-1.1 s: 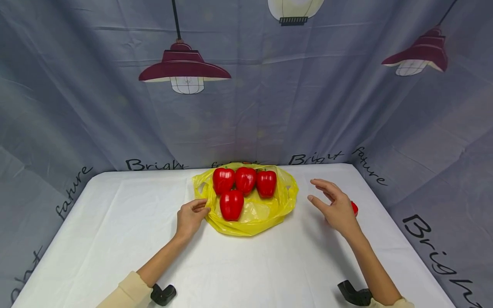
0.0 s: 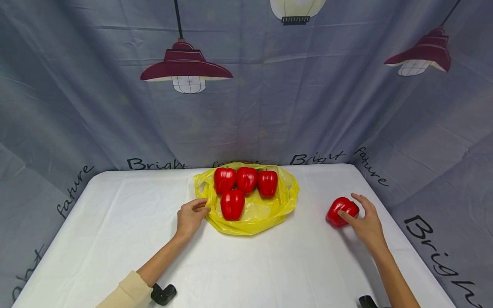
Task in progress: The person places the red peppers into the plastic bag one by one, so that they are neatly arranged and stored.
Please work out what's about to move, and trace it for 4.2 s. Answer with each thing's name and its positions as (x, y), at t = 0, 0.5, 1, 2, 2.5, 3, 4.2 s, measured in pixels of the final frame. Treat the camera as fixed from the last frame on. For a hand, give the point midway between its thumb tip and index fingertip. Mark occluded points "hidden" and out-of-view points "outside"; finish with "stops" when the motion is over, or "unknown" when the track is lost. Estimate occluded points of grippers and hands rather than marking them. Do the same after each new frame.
red bell pepper: (342, 212) (342, 212) (343, 212) (301, 197) (270, 199) (261, 203) (257, 207)
right hand: (354, 203) (352, 207) (351, 207) (306, 193) (275, 196) (266, 199) (262, 202)

